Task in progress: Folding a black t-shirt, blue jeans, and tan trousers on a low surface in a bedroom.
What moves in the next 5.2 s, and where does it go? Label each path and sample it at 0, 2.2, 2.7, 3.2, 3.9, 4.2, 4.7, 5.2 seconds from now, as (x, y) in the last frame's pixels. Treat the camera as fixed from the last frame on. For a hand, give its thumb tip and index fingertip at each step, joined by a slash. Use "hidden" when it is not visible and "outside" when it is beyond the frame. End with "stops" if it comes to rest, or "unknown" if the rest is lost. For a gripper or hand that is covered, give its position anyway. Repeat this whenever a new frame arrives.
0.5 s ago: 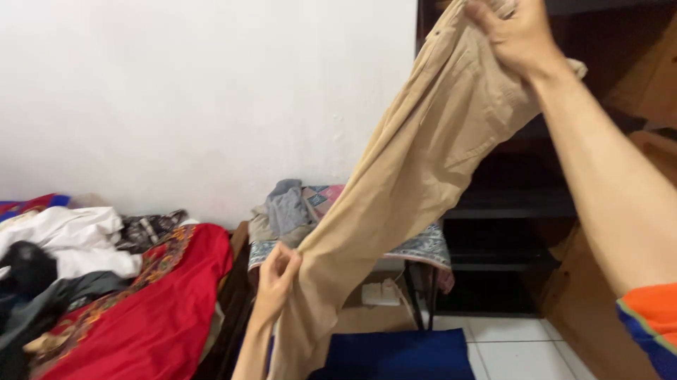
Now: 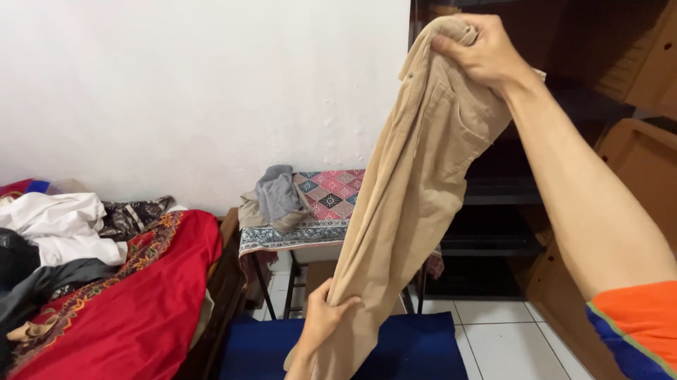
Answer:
tan trousers: (407, 201) (462, 253) (437, 215) (448, 214) (461, 238) (436, 258) (383, 360) outside
left hand: (362, 303)/(352, 285) outside (418, 294)/(399, 260) (398, 308)/(392, 300) (311, 354)/(305, 345) (251, 350)/(241, 344) outside/(188, 359) (229, 375)/(217, 373)

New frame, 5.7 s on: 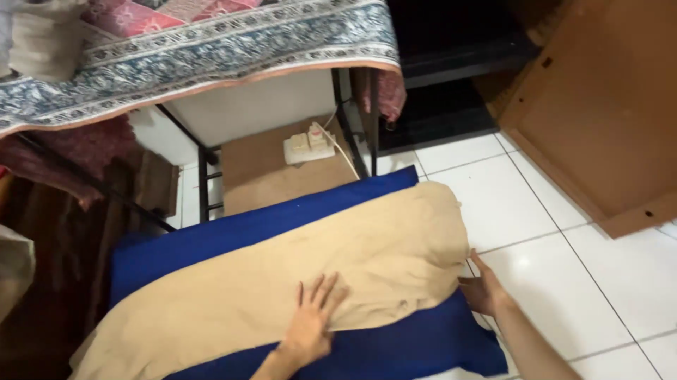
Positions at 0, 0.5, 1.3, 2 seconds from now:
tan trousers: (296, 280) (306, 267) (297, 269) (260, 293)
left hand: (333, 336)/(347, 284) (327, 334)/(342, 299) (413, 324)/(387, 315) (358, 308)/(352, 272)
right hand: (474, 245)/(448, 275) (503, 211)/(490, 207) (491, 216)/(481, 210) (378, 234)/(373, 207)

